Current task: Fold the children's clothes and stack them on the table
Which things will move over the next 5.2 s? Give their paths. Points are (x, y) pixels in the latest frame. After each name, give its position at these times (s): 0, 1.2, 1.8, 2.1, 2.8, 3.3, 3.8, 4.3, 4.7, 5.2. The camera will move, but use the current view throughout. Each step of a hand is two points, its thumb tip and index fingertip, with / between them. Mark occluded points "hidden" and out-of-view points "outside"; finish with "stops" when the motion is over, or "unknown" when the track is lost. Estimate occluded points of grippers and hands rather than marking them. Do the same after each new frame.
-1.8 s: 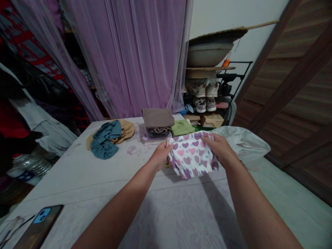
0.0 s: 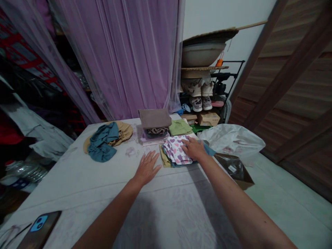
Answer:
teal shorts: (103, 141) (103, 141) (101, 139) (110, 148) (132, 173) (132, 172) (111, 137) (120, 174) (124, 177) (121, 183)
right hand: (182, 146)/(182, 140) (150, 165)/(146, 166) (150, 165)/(147, 166) (150, 163)/(148, 162) (146, 164)/(145, 157) (127, 154)/(129, 158) (125, 118)/(124, 115) (155, 178)/(147, 176) (164, 188)/(154, 184) (157, 183)/(154, 179)

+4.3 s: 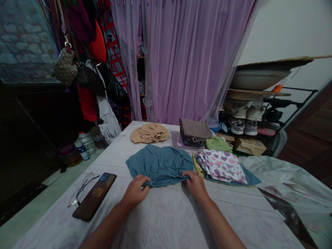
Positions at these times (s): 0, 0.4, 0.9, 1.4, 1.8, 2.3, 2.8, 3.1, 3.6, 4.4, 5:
teal shorts: (160, 165) (162, 168) (160, 172) (162, 155) (164, 170) (162, 171) (161, 171) (160, 171) (158, 171) (159, 168) (161, 167)
left hand: (146, 186)/(151, 183) (152, 195)/(156, 191) (148, 206)/(153, 192) (134, 139)/(137, 135) (146, 139)/(147, 134) (139, 165)/(137, 161) (123, 150)/(122, 150) (128, 159)/(130, 156) (132, 168)/(134, 169) (148, 186)/(150, 179) (154, 185)/(159, 184)
right hand: (189, 180)/(181, 175) (194, 193)/(186, 186) (190, 185)/(187, 181) (191, 150)/(189, 147) (184, 148)/(184, 146) (185, 176)/(183, 174) (181, 197)/(179, 193) (182, 193)/(179, 193) (185, 191)/(182, 193) (191, 194)/(192, 193) (208, 192)/(206, 192)

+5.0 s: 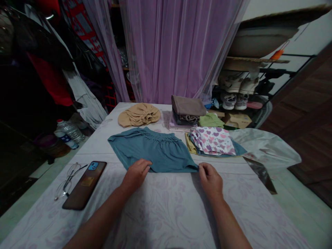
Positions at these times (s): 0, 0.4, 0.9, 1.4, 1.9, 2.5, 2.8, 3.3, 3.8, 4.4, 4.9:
left hand: (147, 167)/(152, 166) (151, 173)/(156, 172) (156, 177)/(159, 177) (154, 173)/(155, 169) (133, 163)/(137, 160) (137, 167)/(134, 167) (137, 169)/(136, 171) (136, 178)/(136, 179) (137, 176)/(135, 178) (121, 153)/(119, 153) (116, 153)/(116, 155)
right hand: (200, 167)/(198, 167) (201, 169)/(199, 163) (202, 167)/(199, 167) (199, 168)/(198, 168) (202, 166)/(205, 162) (202, 168)/(203, 164) stops

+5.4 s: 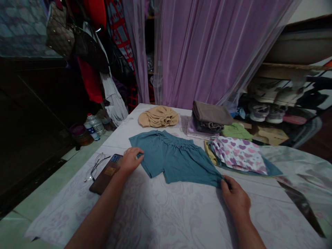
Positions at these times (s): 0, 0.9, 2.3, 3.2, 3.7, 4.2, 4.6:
left hand: (141, 156)/(142, 153) (143, 159)/(147, 159) (172, 156)/(174, 153) (164, 171)/(168, 165) (164, 170)/(165, 166) (162, 175)/(165, 166) (161, 177)/(165, 174)
right hand: (223, 180)/(221, 176) (221, 176)/(219, 170) (203, 152)/(200, 149) (221, 179)/(216, 176) (222, 181)/(219, 180) (223, 179)/(218, 178) (227, 185)/(222, 186)

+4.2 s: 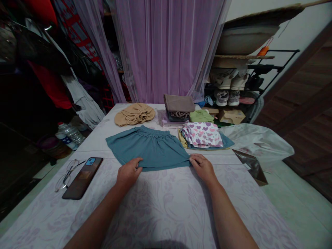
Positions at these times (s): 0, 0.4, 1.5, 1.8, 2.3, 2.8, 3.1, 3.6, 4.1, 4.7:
teal shorts: (148, 148) (148, 149) (139, 149) (140, 148) (132, 145) (133, 149) (133, 149) (136, 147) (141, 146) (143, 143)
left hand: (139, 168)/(142, 160) (137, 170)/(142, 167) (155, 146)/(157, 145) (154, 147)/(154, 147) (114, 134)/(115, 133) unknown
right hand: (190, 159)/(188, 160) (193, 163)/(191, 165) (168, 136)/(165, 135) (165, 133)/(166, 132) (142, 123)/(145, 123) (140, 126)/(142, 125) (139, 129)/(144, 130) (145, 129)/(149, 130) (157, 136)/(156, 134) (153, 151)/(151, 149)

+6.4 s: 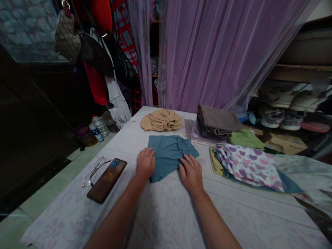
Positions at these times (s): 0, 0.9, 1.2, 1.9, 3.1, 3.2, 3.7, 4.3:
left hand: (153, 158)/(155, 152) (161, 143)/(158, 137) (159, 141)/(156, 136) (160, 142)/(157, 137) (156, 159)/(153, 149) (157, 163)/(154, 151) stops
right hand: (181, 165)/(179, 159) (176, 146)/(176, 139) (176, 145)/(179, 139) (179, 145)/(181, 138) (193, 161)/(193, 154) (192, 162)/(192, 155) (186, 170)/(185, 161) (163, 182)/(159, 178)

